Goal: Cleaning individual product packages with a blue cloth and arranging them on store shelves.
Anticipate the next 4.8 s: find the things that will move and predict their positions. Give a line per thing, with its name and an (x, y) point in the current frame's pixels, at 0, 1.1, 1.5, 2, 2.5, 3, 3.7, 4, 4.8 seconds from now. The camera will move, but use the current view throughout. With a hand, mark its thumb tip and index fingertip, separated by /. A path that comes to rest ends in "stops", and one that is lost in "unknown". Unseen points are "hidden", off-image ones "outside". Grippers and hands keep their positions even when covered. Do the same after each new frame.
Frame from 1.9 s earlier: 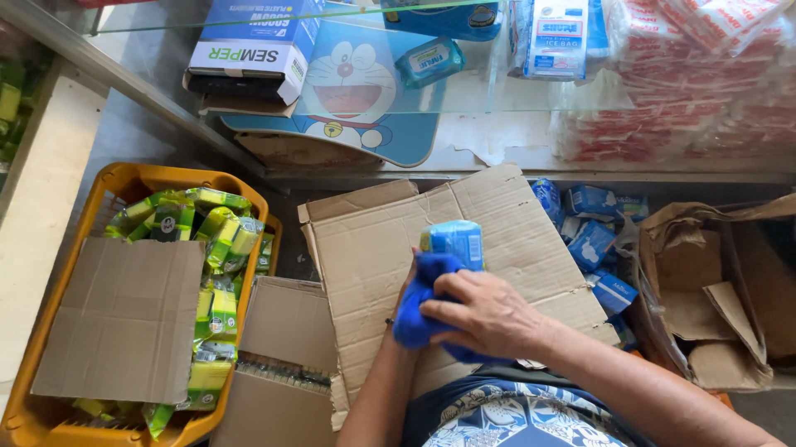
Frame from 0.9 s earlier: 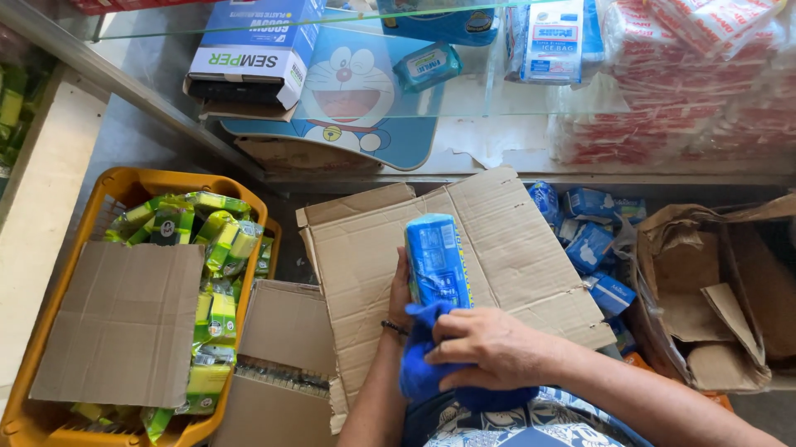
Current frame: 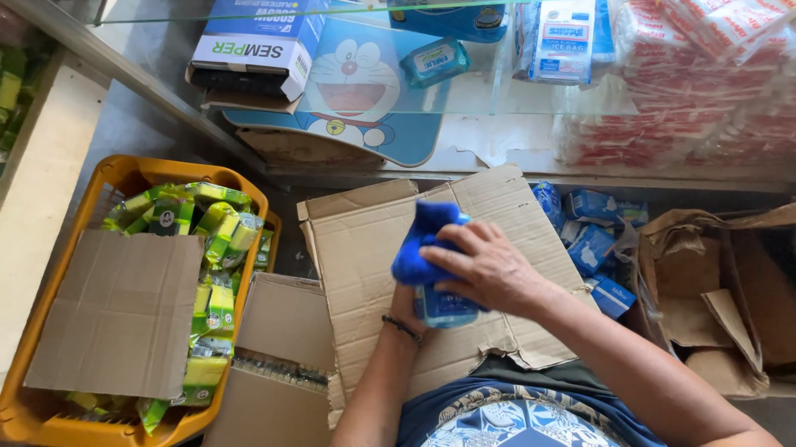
blue cloth: (428, 246) (446, 209) (433, 236) (423, 301) (509, 199) (489, 229) (462, 195) (424, 321) (592, 168)
blue Modess pack with yellow label: (448, 296) (454, 284) (446, 297) (445, 248) (455, 282) (445, 276) (459, 282) (452, 262) (501, 283)
left hand: (418, 258)/(445, 249) (418, 249)/(454, 254) (417, 254)/(451, 254) (421, 255)/(450, 255) (415, 253)/(450, 253) (403, 262)/(448, 252) (418, 255)/(460, 252) (424, 250)/(458, 246) (458, 248)/(489, 247)
right hand: (437, 283)/(423, 249) (442, 234)/(438, 204) (433, 276)/(425, 244) (440, 338)/(417, 311) (498, 216)/(501, 187) (482, 248)/(479, 218) (463, 234)/(460, 199) (448, 354)/(419, 328) (573, 213)/(586, 170)

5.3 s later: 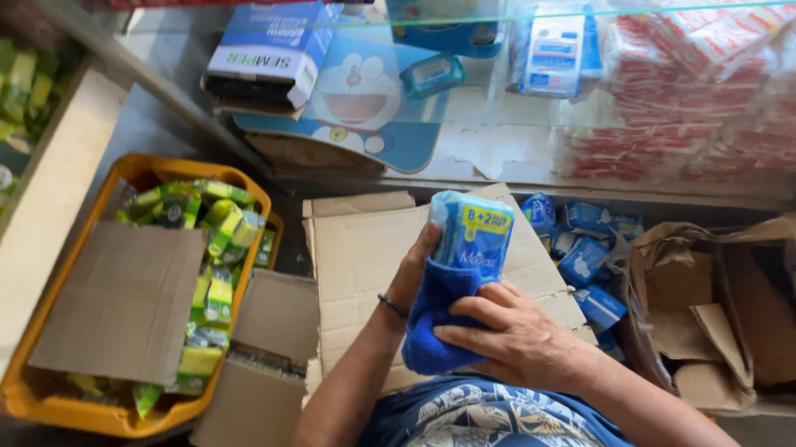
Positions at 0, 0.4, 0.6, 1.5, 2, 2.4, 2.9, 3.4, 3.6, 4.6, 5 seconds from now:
blue cloth: (440, 320) (448, 207) (431, 208) (448, 195) (457, 193) (431, 185) (371, 280) (401, 260) (433, 226) (497, 226) (492, 310)
blue Modess pack with yellow label: (471, 248) (451, 272) (434, 270) (439, 263) (428, 272) (438, 268) (449, 259) (452, 251) (445, 289) (415, 266) (403, 265)
left hand: (432, 225)/(463, 214) (423, 222)/(450, 233) (403, 224)/(430, 235) (396, 240)/(422, 235) (382, 240)/(444, 241) (408, 240)/(436, 240) (417, 248)/(441, 244) (411, 252)/(443, 254) (409, 251)/(444, 256) (395, 238)/(438, 246) (381, 232)/(424, 242)
right hand: (463, 358)/(438, 327) (469, 244)/(460, 209) (453, 236)/(448, 204) (467, 212)/(463, 184) (477, 208)/(477, 180) (458, 209)/(454, 174) (402, 310)/(385, 286) (419, 287)/(403, 264) (443, 254)/(428, 231) (490, 248)/(489, 223) (476, 271)/(470, 244)

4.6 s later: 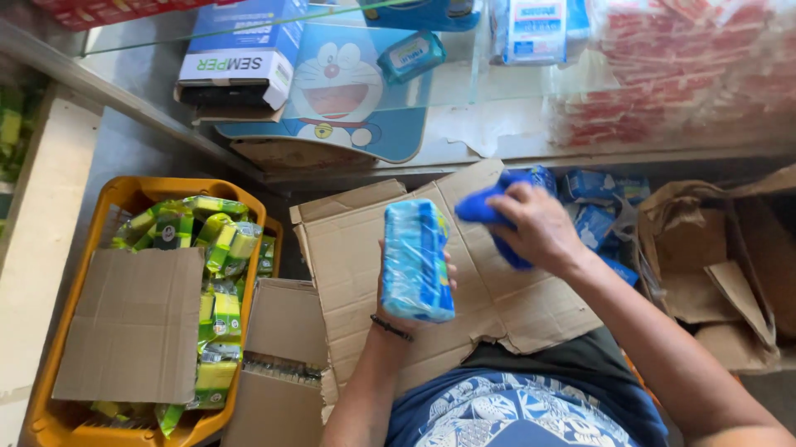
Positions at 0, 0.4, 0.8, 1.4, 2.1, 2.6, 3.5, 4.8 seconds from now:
blue cloth: (495, 214) (493, 325) stops
blue Modess pack with yellow label: (417, 261) (404, 262) (426, 276) (450, 237) (449, 242) (444, 247) (443, 269) (427, 252)
left hand: (393, 234)/(439, 237) (377, 231)/(423, 235) (374, 229)/(422, 237) (410, 246)/(405, 225) (406, 243)/(409, 236) (371, 236)/(410, 227) (379, 255)/(419, 239) (389, 263)/(394, 237)
right hand: (491, 233)/(487, 208) (478, 262)/(469, 234) (456, 250)/(439, 203) (476, 210)/(479, 192) (476, 217)/(482, 196) (484, 227)/(474, 180) (482, 269)/(463, 207) (443, 293)/(445, 222)

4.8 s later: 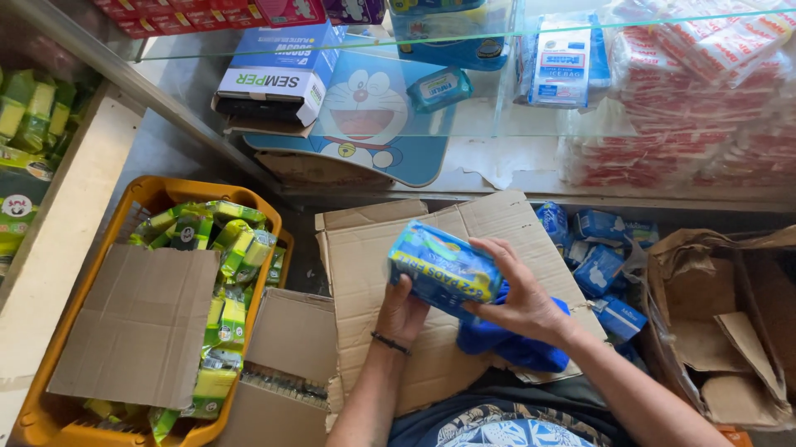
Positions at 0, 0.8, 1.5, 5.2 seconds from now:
blue Modess pack with yellow label: (445, 269) (480, 286) (482, 282) outside
left hand: (407, 277)/(412, 253) (446, 313)/(431, 249) (440, 297)/(422, 242) unknown
right hand: (460, 310)/(467, 241) (515, 307)/(510, 242) (513, 297)/(513, 229) outside

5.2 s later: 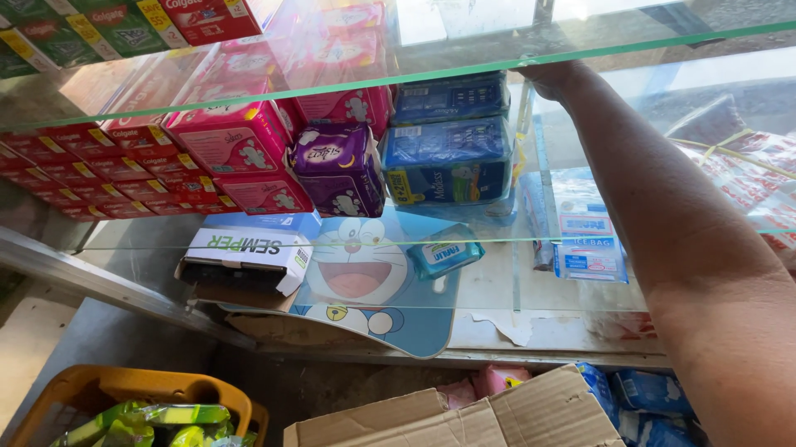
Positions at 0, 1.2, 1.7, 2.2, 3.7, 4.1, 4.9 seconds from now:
right hand: (489, 76)/(493, 71) (725, 275)/(745, 250) outside outside outside outside outside/(641, 441)

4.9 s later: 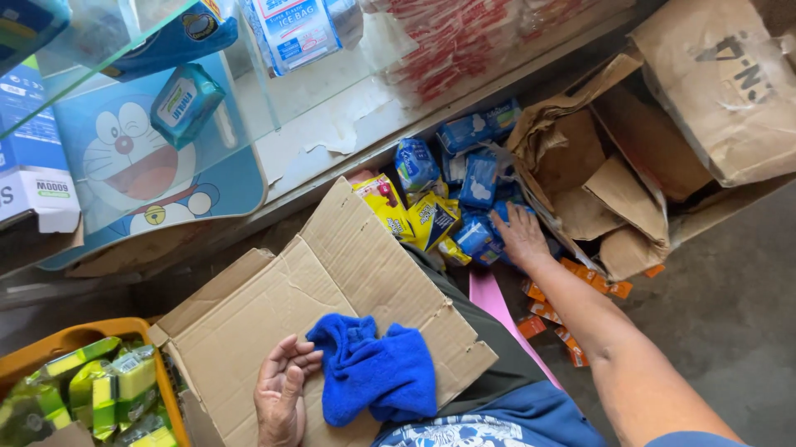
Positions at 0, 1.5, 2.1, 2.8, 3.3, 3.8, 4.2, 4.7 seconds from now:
small blue pack with white pad picture: (479, 180) (479, 180) (479, 180) (481, 171) (485, 172) (479, 183) (423, 213) (424, 215)
left hand: (297, 372)/(294, 338) (291, 369)/(286, 337) (289, 369)/(286, 339) (286, 390)/(287, 368) (286, 391)/(286, 370) (282, 384)/(283, 363) (283, 385)/(285, 358) (281, 381)/(283, 355)
right hand: (510, 238)/(495, 210) (487, 255)/(469, 243) (471, 214)/(473, 191) (460, 206)/(467, 180) (462, 201)/(468, 193) (470, 200)/(470, 191) (427, 247)/(415, 225) (459, 216)/(463, 197)

